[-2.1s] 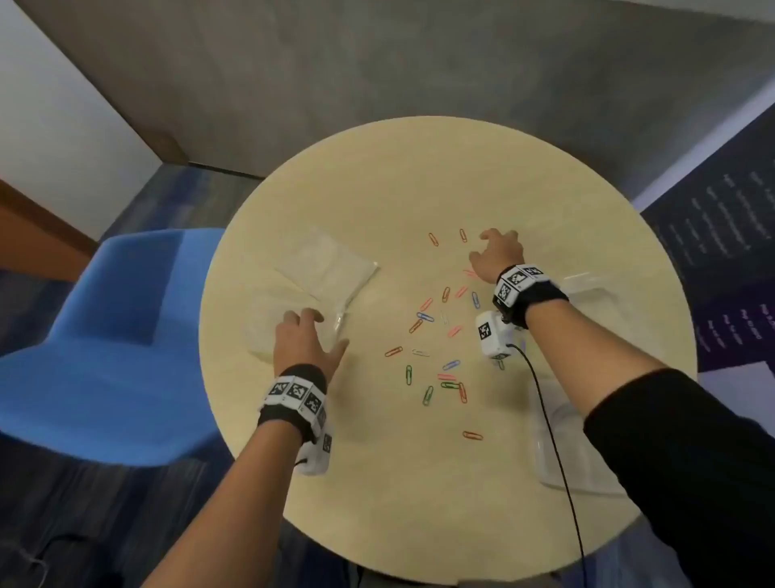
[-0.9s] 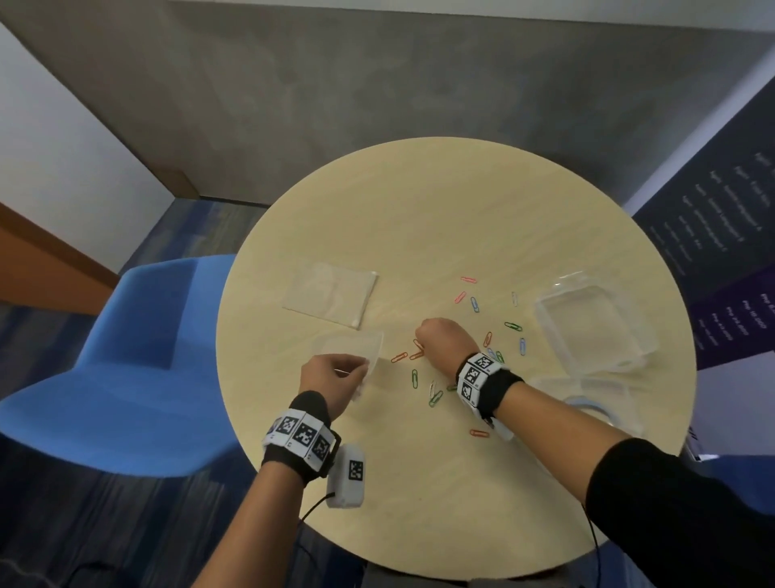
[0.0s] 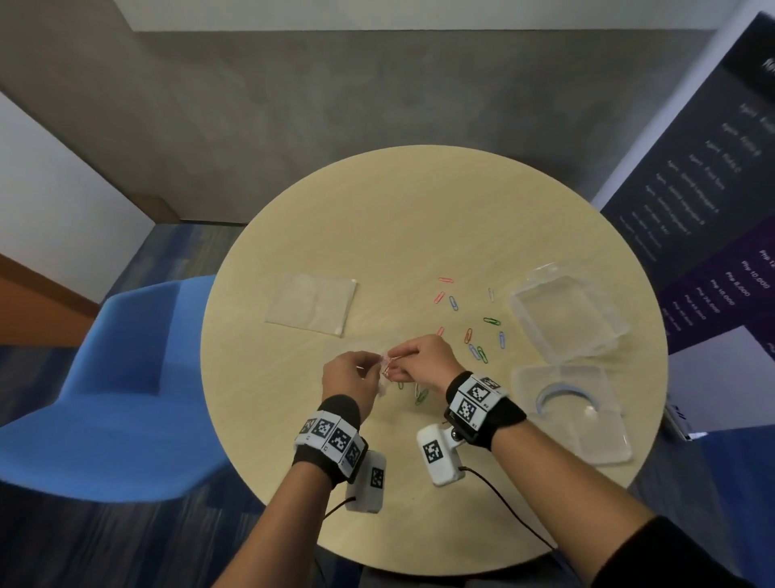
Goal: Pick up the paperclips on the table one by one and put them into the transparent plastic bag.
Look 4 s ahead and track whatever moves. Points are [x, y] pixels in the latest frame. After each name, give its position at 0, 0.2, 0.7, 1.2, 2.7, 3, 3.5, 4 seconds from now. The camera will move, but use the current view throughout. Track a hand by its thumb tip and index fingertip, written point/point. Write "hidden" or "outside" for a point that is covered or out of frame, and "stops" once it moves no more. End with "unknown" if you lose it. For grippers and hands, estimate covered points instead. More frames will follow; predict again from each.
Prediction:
transparent zip bag (for paperclips): [367, 361] [353, 358] [326, 359] [337, 361] [348, 355] [341, 360] [329, 366] [339, 369]
left hand: [379, 363]/[382, 361] [368, 358]/[371, 354] [331, 364]/[336, 360] [346, 363]/[351, 360] [365, 363]/[369, 361] [358, 369]/[363, 366] [343, 378]/[348, 374] [358, 381]/[363, 379]
right hand: [395, 365]/[389, 357] [383, 356]/[380, 345] [411, 378]/[377, 356] [434, 405]/[430, 401] [388, 351]/[384, 343] [412, 379]/[425, 343] [445, 437]/[419, 405] [436, 401]/[427, 402]

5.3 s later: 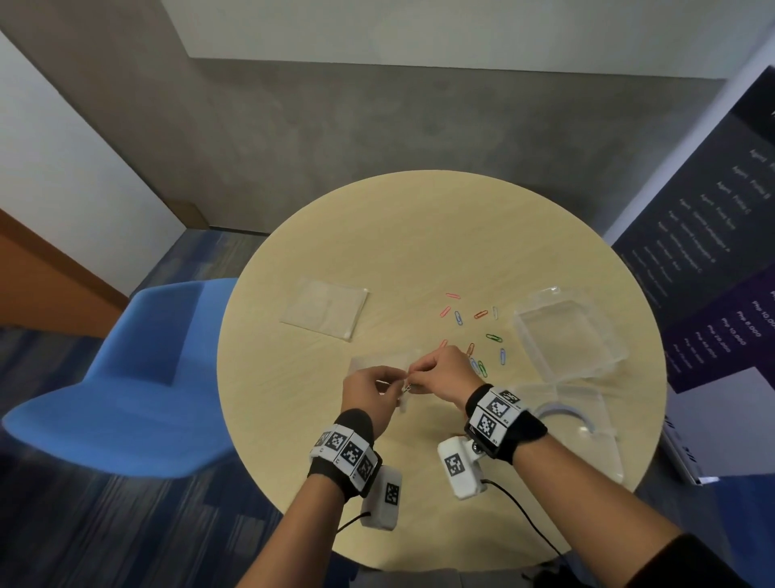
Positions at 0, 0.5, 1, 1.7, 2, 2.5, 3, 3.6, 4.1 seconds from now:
transparent zip bag (for paperclips): [381, 371] [380, 373] [369, 388] [373, 383] [373, 382] [382, 371] [386, 366] [386, 347] [360, 355]
left hand: [399, 382]/[407, 378] [393, 390]/[399, 385] [382, 404]/[388, 398] [387, 398]/[392, 393] [385, 398]/[390, 392] [400, 378]/[405, 375] [401, 371]/[406, 367] [387, 354]/[392, 349] [368, 364]/[372, 358]
right hand: [412, 380]/[407, 376] [429, 367]/[419, 363] [444, 370]/[431, 342] [449, 397]/[437, 384] [446, 379]/[439, 381] [411, 375]/[410, 367] [419, 371]/[412, 358] [446, 326]/[440, 315] [449, 317]/[455, 287]

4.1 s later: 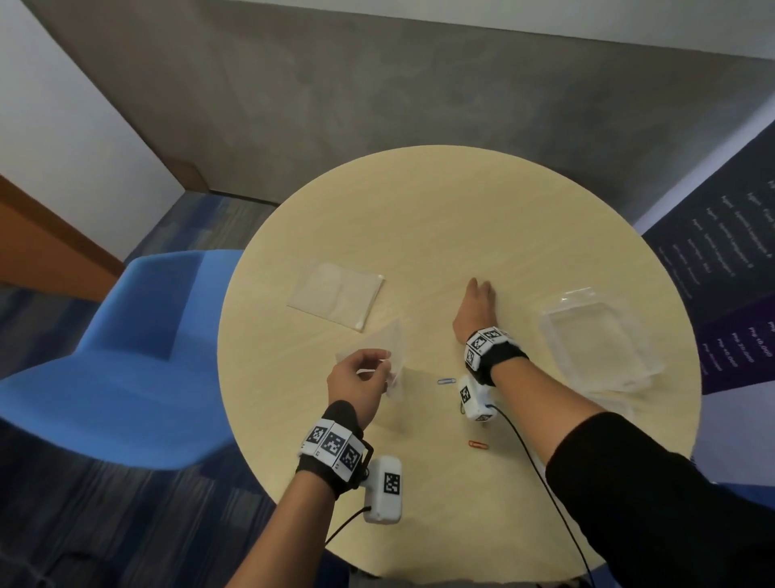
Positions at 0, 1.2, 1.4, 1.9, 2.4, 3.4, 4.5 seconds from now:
transparent zip bag (for paperclips): [377, 353] [395, 353] [402, 355] [405, 358] [377, 355] [393, 365] [399, 376]
left hand: [384, 363]/[389, 357] [408, 363]/[413, 358] [416, 362]/[422, 358] [421, 369]/[429, 366] [386, 363]/[393, 358] [406, 376]/[412, 372] [418, 381]/[424, 375]
right hand: [470, 312]/[479, 280] [487, 315]/[498, 312] [489, 312]/[494, 309] [440, 365]/[435, 356] [484, 347]/[490, 322] [484, 430]/[483, 431] [445, 369]/[430, 362]

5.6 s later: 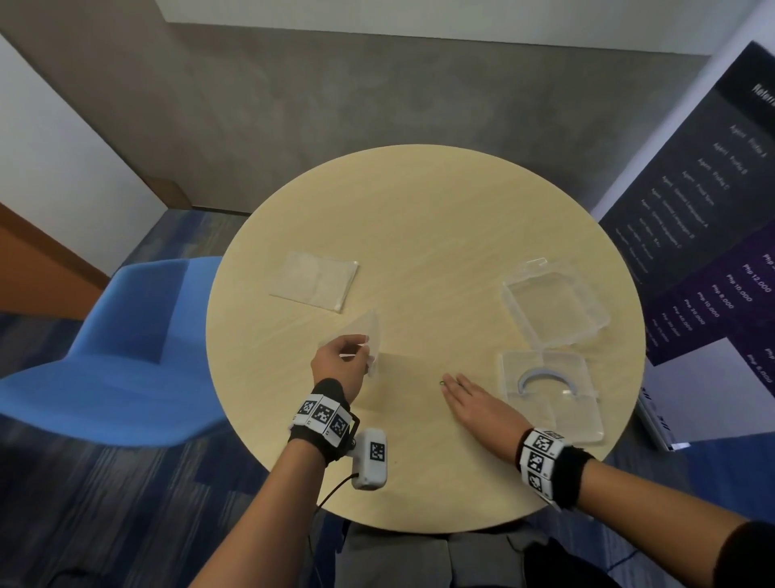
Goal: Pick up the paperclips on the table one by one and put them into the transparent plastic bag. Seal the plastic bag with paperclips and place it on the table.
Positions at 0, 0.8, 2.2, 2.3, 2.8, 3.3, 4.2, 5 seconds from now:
transparent zip bag (for paperclips): [355, 339] [373, 336] [385, 329] [385, 330] [387, 333] [381, 332] [400, 327] [400, 337]
red paperclip: [464, 400] [464, 400] hidden hidden hidden [418, 335] hidden hidden
left hand: [364, 347]/[369, 339] [382, 347]/[386, 341] [394, 341]/[401, 334] [395, 342]/[401, 335] [400, 347]/[406, 340] [394, 345]/[402, 340] [383, 330]/[384, 328] [394, 324]/[394, 323]
right hand: [492, 427]/[459, 400] [446, 365]/[445, 364] [489, 400]/[482, 405] [489, 398]/[480, 404] [460, 393]/[471, 388] [427, 345]/[426, 342] [430, 317]/[428, 314] [398, 318]/[401, 317]

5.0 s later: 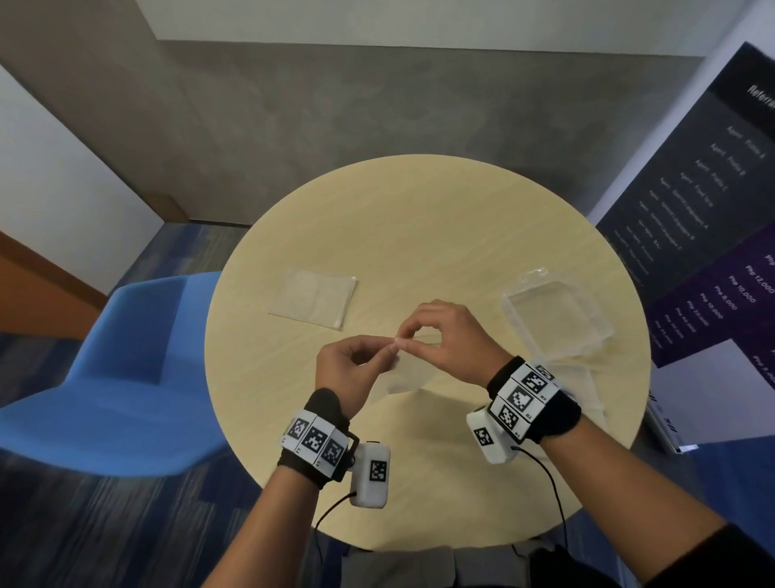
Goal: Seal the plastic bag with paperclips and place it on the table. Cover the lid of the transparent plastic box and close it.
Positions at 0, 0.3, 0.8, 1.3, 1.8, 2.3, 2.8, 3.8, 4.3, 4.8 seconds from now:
transparent zip bag (for paperclips): [402, 369] [393, 357] [338, 363] [382, 389] [390, 397] stops
empty transparent zip bag: [314, 298] [314, 298] [314, 298] [314, 298] [314, 298] [334, 261] [469, 265] [489, 337] [511, 337] [511, 337]
transparent plastic box: [556, 318] [556, 318] [556, 318] [556, 318] [554, 307] [476, 326] [474, 342] stops
transparent box lid with handle: [579, 390] [579, 390] [579, 390] [579, 390] [579, 390] [579, 390] [579, 390] [579, 390] [579, 390] [617, 398]
left hand: [395, 347]/[395, 346] [362, 338]/[363, 338] [333, 318]/[336, 316] [358, 338]/[360, 335] [330, 320]/[323, 320] [323, 285]/[318, 292] [425, 280]/[412, 286] [454, 351]/[451, 341] [513, 377]/[507, 381] [541, 423]/[512, 398]
right hand: [399, 342]/[402, 340] [429, 333]/[431, 336] [387, 369]/[381, 368] [429, 376]/[418, 368] [520, 335]/[538, 315] [463, 355]/[459, 355] [496, 306]/[522, 248] [487, 352]/[488, 338] [584, 360]/[586, 357] [602, 386]/[605, 391]

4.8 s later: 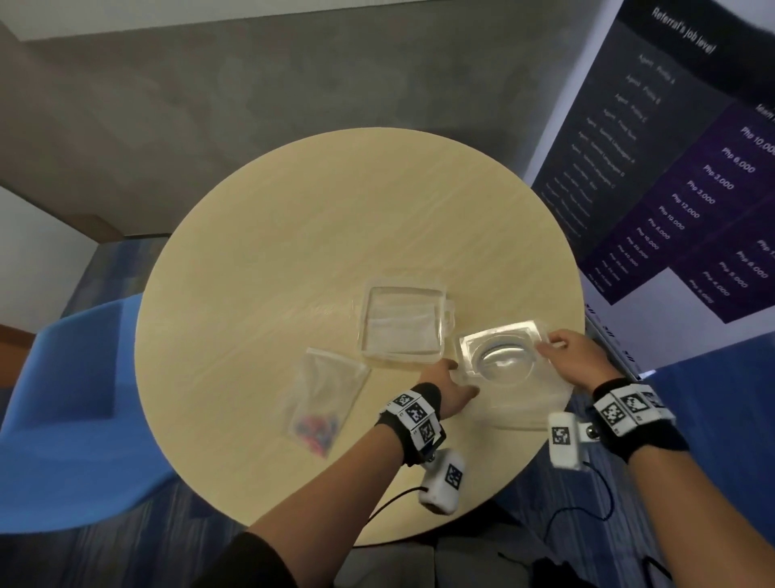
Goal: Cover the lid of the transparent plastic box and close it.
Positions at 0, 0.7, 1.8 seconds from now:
transparent plastic box: [404, 323] [404, 323] [420, 319]
transparent box lid with handle: [509, 367] [407, 309] [418, 309]
left hand: [480, 389]/[455, 368] [362, 305]/[356, 293] [381, 312]/[371, 311]
right hand: [535, 342]/[539, 346] [441, 295]/[448, 308] [456, 301]/[458, 301]

